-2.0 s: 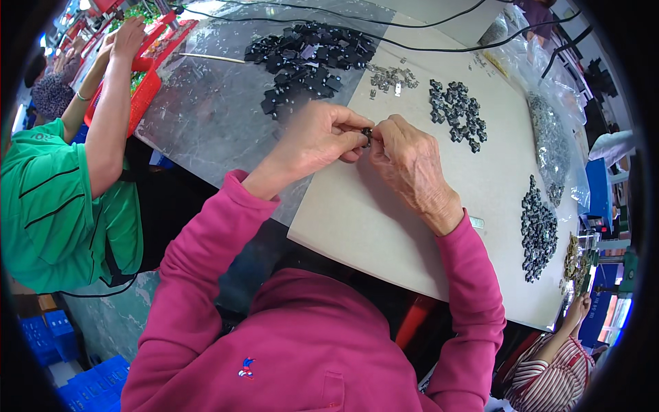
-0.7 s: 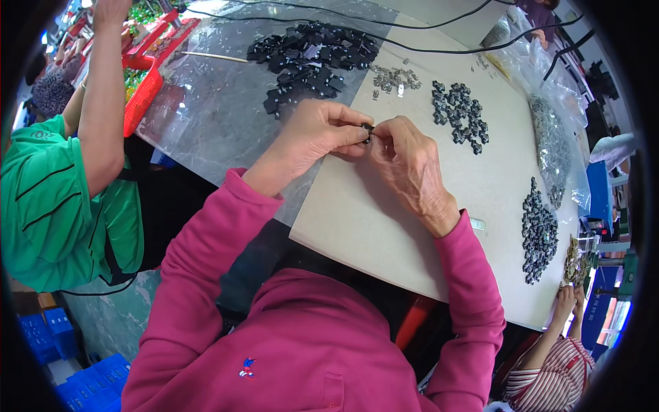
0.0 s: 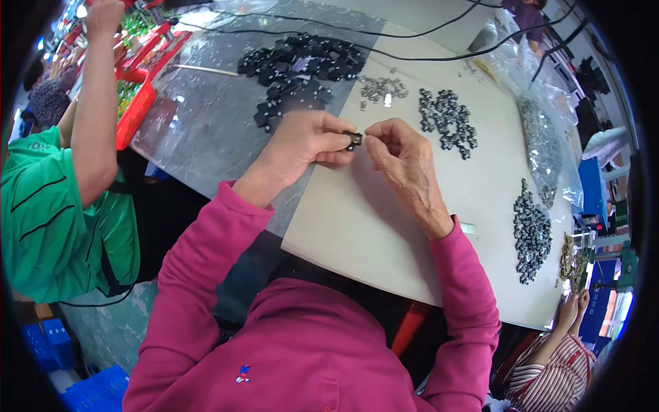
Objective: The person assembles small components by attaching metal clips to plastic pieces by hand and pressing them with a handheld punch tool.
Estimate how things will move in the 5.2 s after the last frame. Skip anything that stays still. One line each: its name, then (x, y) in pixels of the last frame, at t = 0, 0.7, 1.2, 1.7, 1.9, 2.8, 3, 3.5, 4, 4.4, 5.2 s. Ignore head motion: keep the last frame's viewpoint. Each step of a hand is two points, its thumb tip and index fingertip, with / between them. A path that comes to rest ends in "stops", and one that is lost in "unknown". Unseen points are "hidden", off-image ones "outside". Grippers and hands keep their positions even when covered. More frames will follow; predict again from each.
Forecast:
black plastic piece with metal clip: (353, 140) (359, 141) (415, 139) hidden hidden hidden hidden hidden hidden hidden hidden
black plastic piece: hidden hidden hidden (280, 162) (280, 162) (291, 164) (293, 164) (296, 166) (317, 152) (334, 152) (342, 164)
small metal clip: hidden hidden hidden hidden hidden hidden hidden hidden (393, 123) (377, 129) (346, 165)
left hand: (349, 139)/(353, 134) (352, 139)/(356, 132) (341, 135)/(345, 128) (275, 140)/(276, 135) (262, 142)/(266, 135) (283, 168)/(285, 154) (284, 164)/(287, 152) (290, 168)/(284, 159) (312, 164)/(306, 160) (339, 162)/(336, 144) (344, 173)/(345, 153)
right hand: (368, 143)/(371, 139) (372, 138)/(369, 143) (424, 140)/(423, 148) (416, 114)/(417, 112) (398, 99)/(401, 96) (411, 114)/(411, 113) (402, 106)/(403, 102) (400, 116)/(407, 114) (402, 122)/(404, 118) (389, 139)/(390, 135) (357, 169)/(360, 164)

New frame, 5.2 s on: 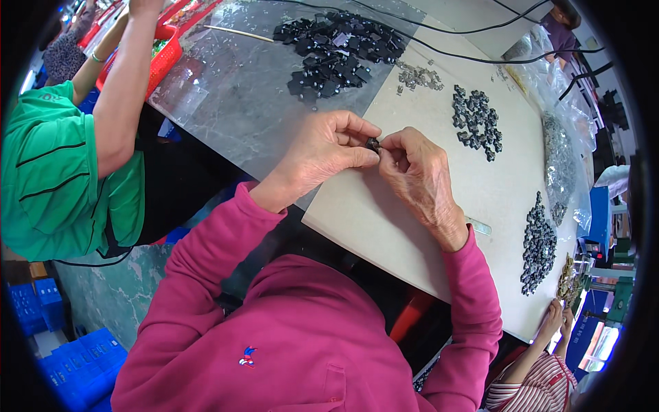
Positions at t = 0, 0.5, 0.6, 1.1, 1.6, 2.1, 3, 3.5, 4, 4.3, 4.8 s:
flat metal wrench-shaped punch tool: (476, 225) (476, 225) (476, 225) (476, 225) (476, 225) (476, 225) (527, 194) (538, 149) (517, 116) (514, 114) (525, 125)
black plastic piece: (373, 145) (377, 142) (373, 143) (384, 145) (385, 158) (476, 160) stops
small metal clip: (377, 147) (381, 141) (378, 143) (389, 144) (390, 159) (481, 161) stops
left hand: (374, 155)/(377, 135) (373, 139)/(374, 119) (372, 142)/(371, 120) (382, 142)/(378, 119) (387, 152)/(391, 130) (459, 133)/(464, 124) (479, 95)/(484, 95) stops
right hand: (387, 153)/(391, 148) (391, 148)/(391, 146) (390, 148)/(388, 151) (399, 142)/(395, 146) (405, 160)/(399, 163) (490, 163)/(486, 167) (482, 203)/(486, 193) (545, 139)/(540, 133) (552, 104)/(538, 129) (544, 100)/(532, 127) (558, 111)/(548, 136)

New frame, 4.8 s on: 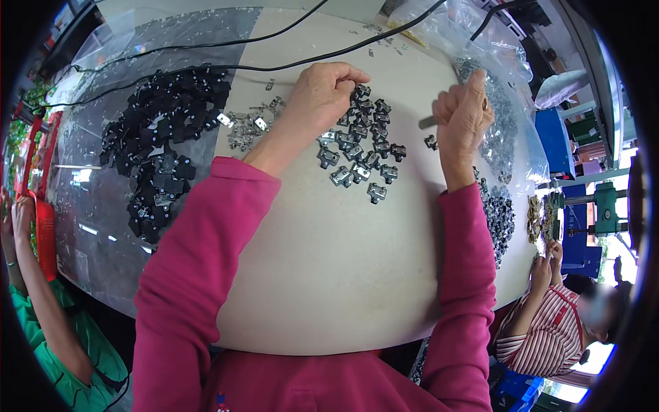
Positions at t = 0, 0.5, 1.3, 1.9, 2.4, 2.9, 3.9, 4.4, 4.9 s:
flat metal wrench-shaped punch tool: (429, 122) (394, 102) (400, 97) (408, 102) (395, 107) (393, 115) (388, 127) (428, 139) (408, 147)
right hand: (478, 69)/(469, 107) (440, 41)/(433, 77) (434, 36)/(431, 77) (448, 43)/(441, 76) (456, 49)/(443, 87) (436, 50)/(432, 88) (445, 65)/(433, 105) (478, 85)/(468, 119) (457, 88)/(449, 126)

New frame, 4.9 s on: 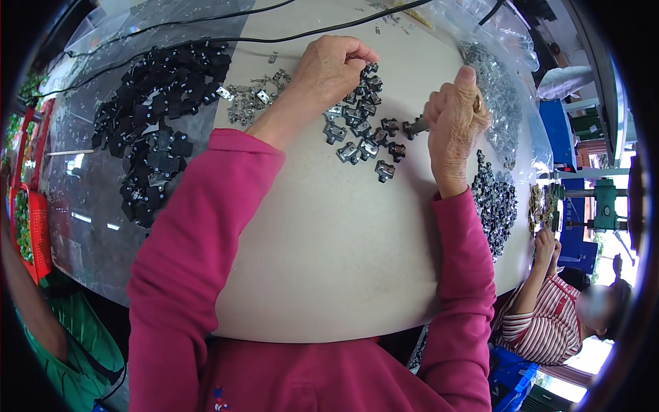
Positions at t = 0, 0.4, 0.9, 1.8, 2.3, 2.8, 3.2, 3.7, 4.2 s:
flat metal wrench-shaped punch tool: (420, 126) (414, 119) (412, 121) (413, 148) (394, 131) (434, 135) (403, 168) (422, 163) (380, 150)
black plastic piece: (384, 171) (384, 171) (384, 171) (384, 171) (384, 171) (384, 171) (384, 171) (415, 166) hidden
small metal clip: (385, 170) (385, 170) (385, 170) (385, 170) (385, 170) (385, 170) (385, 170) (416, 164) hidden
black plastic piece with metal clip: (410, 130) (427, 129) hidden hidden hidden hidden hidden hidden hidden
right hand: (469, 70)/(460, 108) (477, 68)/(459, 109) (460, 63)/(447, 104) (479, 93)/(462, 133) (470, 75)/(445, 120) (478, 84)/(461, 124) (484, 108)/(456, 153) (471, 112)/(455, 153) (455, 82)/(432, 133)

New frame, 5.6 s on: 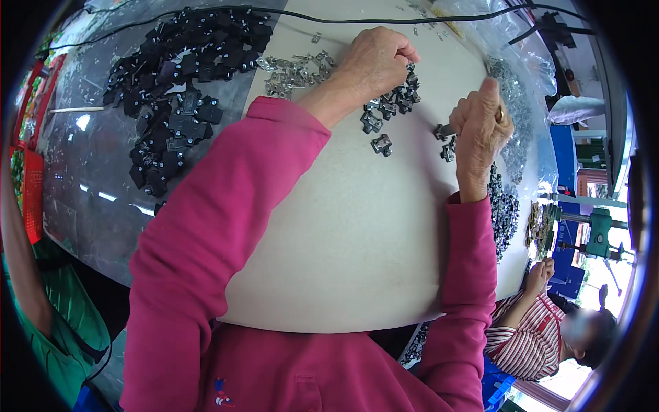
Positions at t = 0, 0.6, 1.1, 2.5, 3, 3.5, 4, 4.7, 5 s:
flat metal wrench-shaped punch tool: (449, 130) (399, 103) (400, 103) (457, 122) (449, 127) (442, 103) (430, 104) (448, 94) (443, 89)
right hand: (492, 76)/(479, 115) (464, 50)/(441, 98) (464, 49)/(443, 96) (509, 72)/(494, 108) (495, 75)/(481, 113) (509, 60)/(483, 95) (466, 38)/(458, 78) (510, 53)/(491, 87) (491, 36)/(479, 73)

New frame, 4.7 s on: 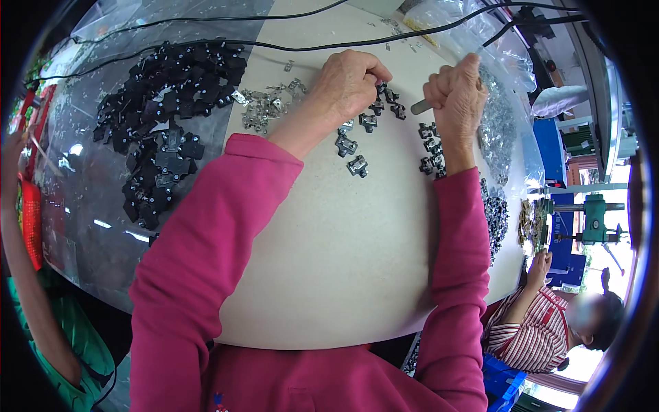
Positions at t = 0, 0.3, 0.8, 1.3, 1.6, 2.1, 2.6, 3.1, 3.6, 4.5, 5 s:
flat metal wrench-shaped punch tool: (421, 106) (415, 101) (426, 109) (408, 89) (403, 90) (400, 89) (401, 72) (389, 76) (402, 84) (388, 97) (404, 105)
left hand: (370, 76)/(382, 77) (370, 76)/(382, 77) (364, 72)/(380, 73) (361, 74)/(381, 74) (357, 75)/(380, 74) (357, 74)/(378, 75) (356, 68)/(377, 62) (350, 67)/(372, 57) (344, 58)/(364, 53) (354, 94)/(367, 78) (353, 96)/(370, 81)
right hand: (480, 56)/(464, 93) (459, 42)/(450, 81) (455, 44)/(451, 83) (472, 41)/(451, 74) (452, 33)/(432, 64) (449, 34)/(425, 57) (454, 33)/(433, 60) (435, 26)/(416, 55) (455, 35)/(440, 70) (425, 32)/(416, 74) (434, 37)/(422, 75)

